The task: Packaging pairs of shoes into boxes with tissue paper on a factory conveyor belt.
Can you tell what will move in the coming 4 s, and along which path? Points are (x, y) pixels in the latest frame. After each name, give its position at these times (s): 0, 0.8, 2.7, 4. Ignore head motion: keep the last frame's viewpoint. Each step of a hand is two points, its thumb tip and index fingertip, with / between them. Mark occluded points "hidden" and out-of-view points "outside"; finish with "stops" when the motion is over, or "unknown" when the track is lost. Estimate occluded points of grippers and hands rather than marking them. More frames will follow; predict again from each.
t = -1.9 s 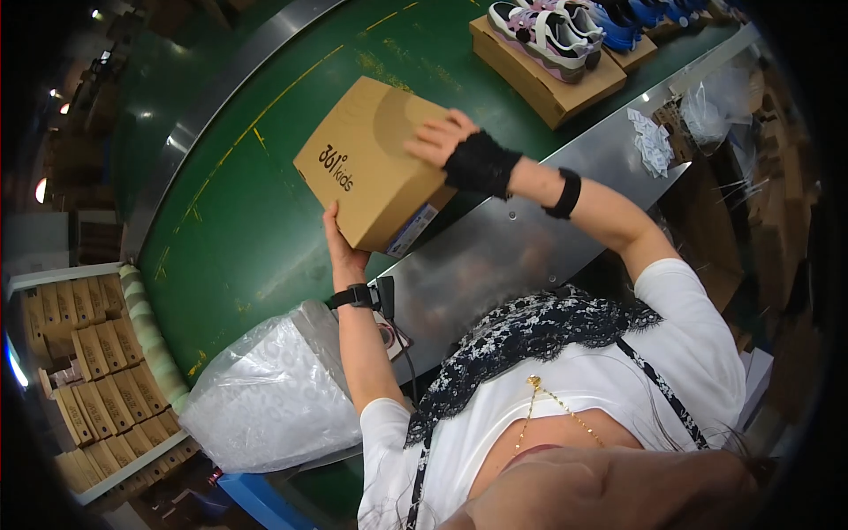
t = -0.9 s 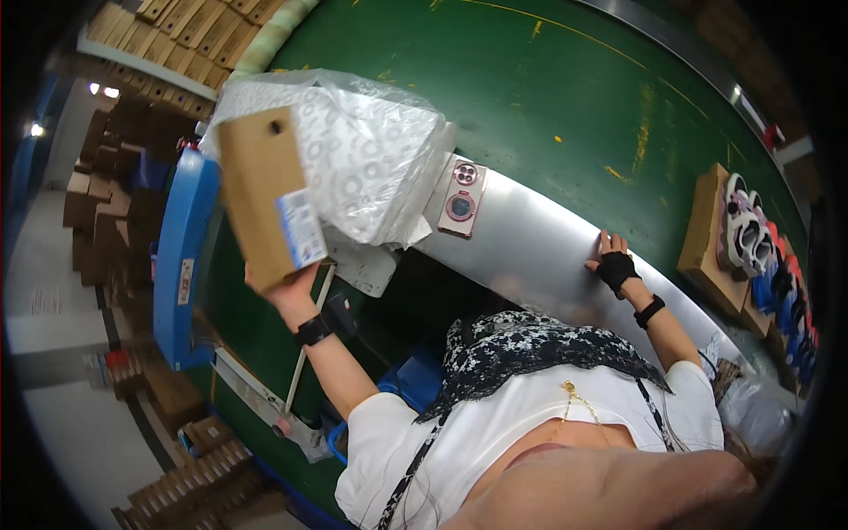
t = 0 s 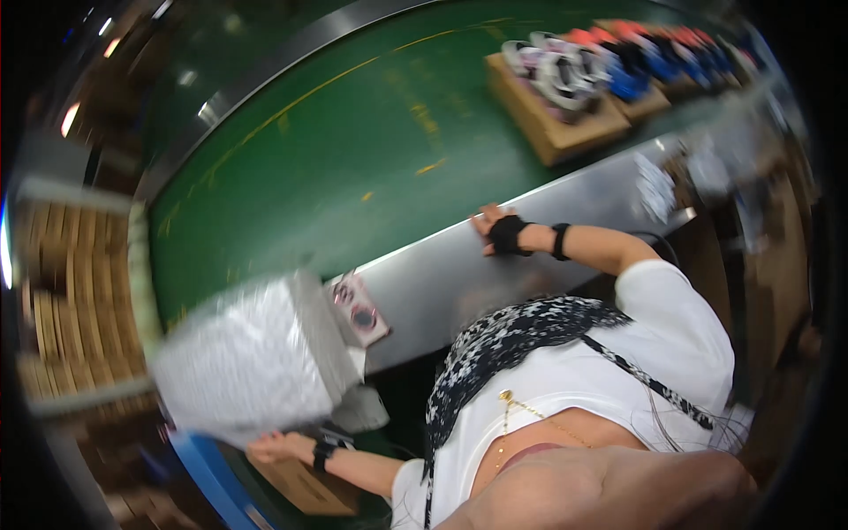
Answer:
brown cardboard shoe box: (554, 117) (554, 117) (451, 142) (438, 168)
pink, black and white sneaker: (572, 64) (566, 76) (463, 314) (463, 314)
pink, black and white sneaker: (545, 76) (521, 95) (451, 267) (451, 267)
left hand: (248, 445)/(252, 444) (381, 178)/(373, 166) (333, 224)/(334, 220) (221, 346)/(219, 341)
right hand: (490, 253)/(475, 220) (535, 113)/(546, 97) (557, 152)/(578, 124) (521, 172)/(513, 164)

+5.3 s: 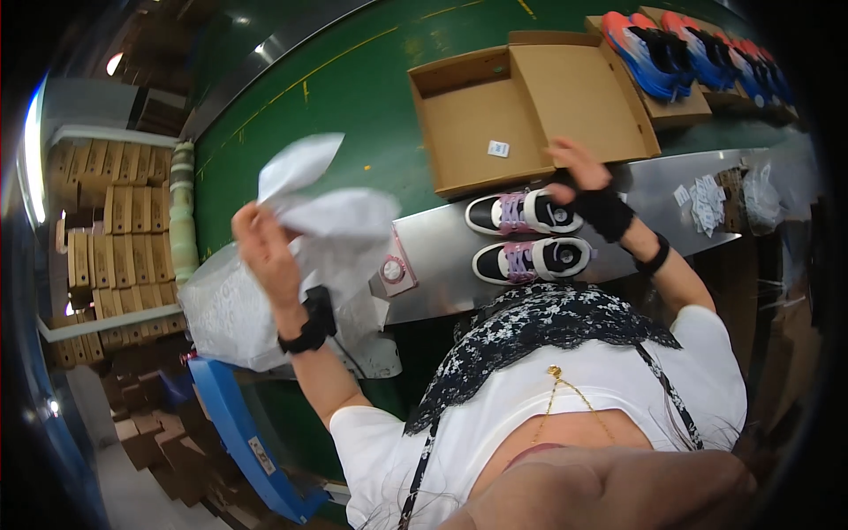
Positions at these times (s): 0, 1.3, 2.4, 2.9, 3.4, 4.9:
brown cardboard shoe box: (523, 117) (523, 117) (523, 117) (523, 117) (523, 117) (447, 123)
pink, black and white sneaker: (530, 260) (523, 265) (484, 114) hidden hidden hidden
pink, black and white sneaker: (522, 213) (522, 213) (522, 213) (522, 213) (543, 210) hidden
patterned white tissue paper sheet: (322, 212) (529, 106) (465, 124) (493, 102) (507, 110) (507, 110)
left hand: (267, 209)/(269, 204) (399, 167)/(398, 165) (330, 149)/(331, 147) (473, 158)/(467, 135) (505, 212)/(495, 195) (376, 154)/(391, 155)
right hand: (555, 191)/(558, 149) (578, 263)/(576, 241) (493, 118)/(501, 109) (529, 165)/(531, 134) (566, 236)/(566, 205) (533, 174)/(518, 147)

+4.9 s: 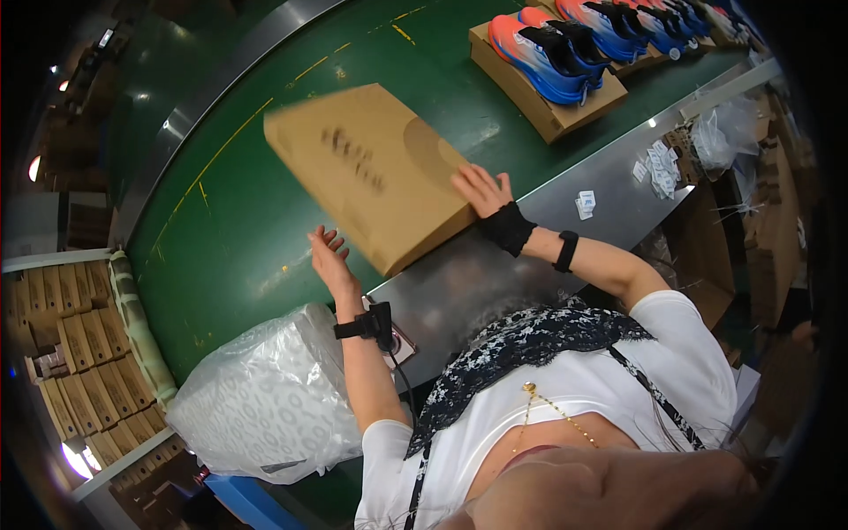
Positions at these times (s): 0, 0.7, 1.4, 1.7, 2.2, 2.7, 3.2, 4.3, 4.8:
brown cardboard shoe box: (374, 175) (387, 160) (357, 196) (367, 218) (379, 247) (433, 260) (447, 218) (352, 312) (337, 505)
blue and orange sneaker: (563, 46) (563, 46) (563, 46) (563, 46) (563, 46) (563, 46) (563, 46) (563, 46) (527, 79)
blue and orange sneaker: (537, 60) (537, 60) (537, 60) (537, 60) (537, 60) (537, 60) (537, 60) (537, 60) (470, 89)
left hand: (311, 235)/(325, 226) (311, 204)/(351, 187) (278, 280)/(318, 239) (290, 309)/(323, 261) (325, 335)/(344, 293) (403, 328)/(408, 309) (358, 318)/(364, 307) (333, 371)/(343, 330) (317, 486)/(325, 467)
right hand: (478, 202)/(457, 179) (484, 105)/(479, 74) (589, 195)/(583, 186) (613, 166)/(610, 161) (587, 161)/(571, 147) (511, 262)/(485, 239) (539, 186)/(536, 157) (524, 113)/(517, 107) (492, 78)/(493, 68)

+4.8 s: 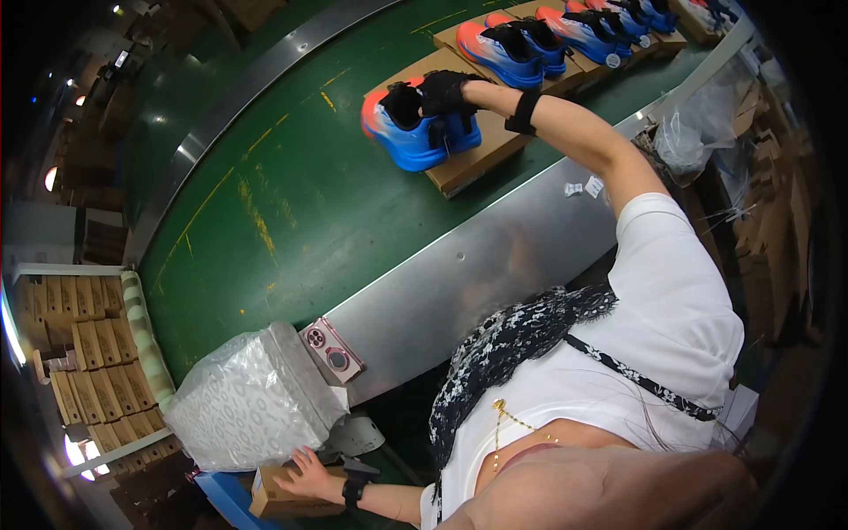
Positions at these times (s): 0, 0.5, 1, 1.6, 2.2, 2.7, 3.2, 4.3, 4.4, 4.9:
brown cardboard shoe box: (457, 132) (457, 132) (428, 118) (525, 63) (421, 126) (369, 161) (385, 164) (358, 176) stops
blue and orange sneaker: (448, 113) (435, 294) (413, 316) stops
blue and orange sneaker: (401, 129) (436, 245) (422, 270) stops
small white desiccant packet: hidden hidden hidden hidden (548, 156) (350, 169) (350, 169) hidden hidden hidden
patterned white tissue paper sheet: hidden hidden hidden hidden hidden hidden hidden (255, 226) (303, 184) (449, 151)
left hand: (277, 474)/(289, 461) (335, 216)/(346, 213) (397, 158)/(377, 143) (472, 85)/(458, 92) (353, 234)/(348, 214) (327, 266)/(331, 258) (256, 387)/(242, 392) (280, 181)/(270, 161) (310, 182)/(283, 160) (292, 265)/(279, 269)
right hand: (423, 115)/(429, 104) (461, 260)/(454, 239) (525, 191)/(509, 178) (527, 154)/(527, 106) (530, 153)/(544, 148) (387, 219)/(381, 188) (408, 247)/(407, 234) (358, 162)/(363, 164) (423, 111)/(431, 115) (605, 96)/(612, 98)

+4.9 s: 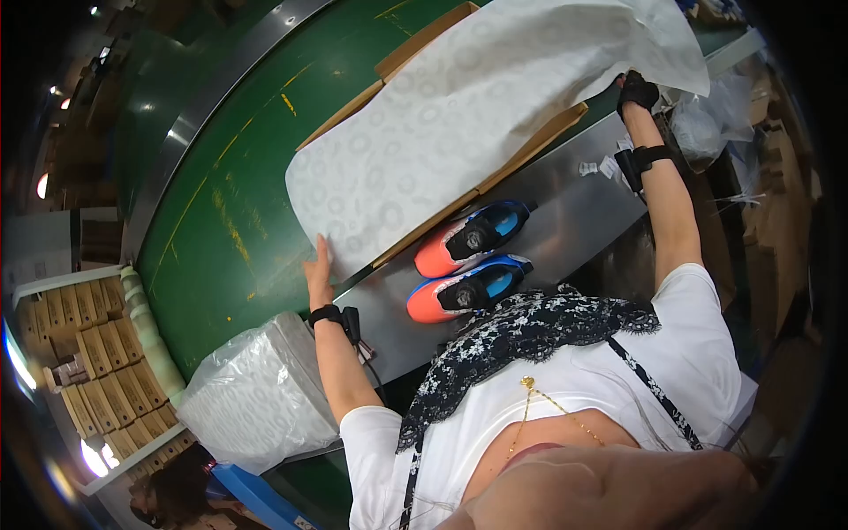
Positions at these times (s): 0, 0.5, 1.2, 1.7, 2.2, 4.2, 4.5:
brown cardboard shoe box: (444, 152) (444, 152) (444, 152) (444, 152) (444, 152) (374, 198) (448, 222)
blue and orange sneaker: (468, 289) (463, 289) (401, 134) hidden hidden hidden hidden
patterned white tissue paper sheet: (477, 119) (429, 124) (430, 120) (424, 113) (423, 125) hidden hidden
left hand: (317, 247)/(298, 253) (365, 221)/(372, 221) (319, 258)/(322, 264) (408, 188)/(396, 174) (445, 229)/(427, 202) (329, 244)/(344, 231) (412, 271)/(404, 249)
right hand: (608, 69)/(613, 71) (525, 262)/(522, 247) (433, 179)/(451, 172) (460, 233)/(460, 216) (496, 238)/(499, 234) (455, 222)/(427, 210) (482, 241)/(469, 227)

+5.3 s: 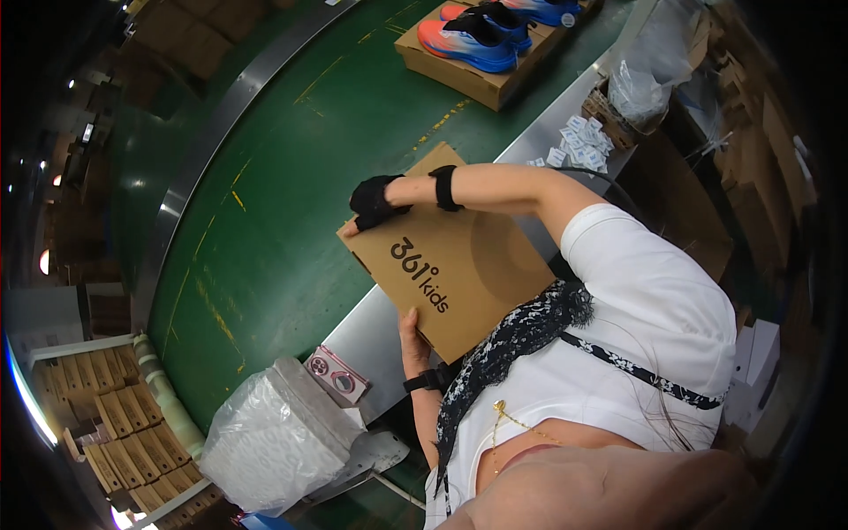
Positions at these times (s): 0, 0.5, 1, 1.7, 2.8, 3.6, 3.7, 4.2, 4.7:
brown cardboard shoe box: (448, 254) (284, 398) hidden hidden hidden hidden hidden hidden hidden
brown cardboard shoe box: (470, 69) (473, 63) (466, 87) (419, 151) (420, 140) (391, 165) stops
pair of blue and orange sneakers: (474, 36) (474, 36) (474, 36) (406, 144) (438, 296) (419, 303) stops
small white desiccant packet: hidden hidden hidden hidden (545, 161) (522, 186) (471, 185) (357, 225) (357, 225)
left hand: (414, 308)/(415, 289) (339, 410)/(340, 390) (309, 486)/(313, 474) (323, 273)/(318, 265) (419, 264)/(405, 265) (391, 250)/(388, 243) (356, 267)/(353, 255) (295, 420)/(286, 426) (276, 440)/(279, 441)
right hand: (355, 232)/(376, 212) (465, 81)/(467, 92) (464, 117)/(468, 125) (424, 179)/(422, 155) (439, 192)/(425, 176) (518, 190)/(514, 182) (475, 191)/(467, 177) (407, 247)/(397, 243) (407, 246)/(394, 244)

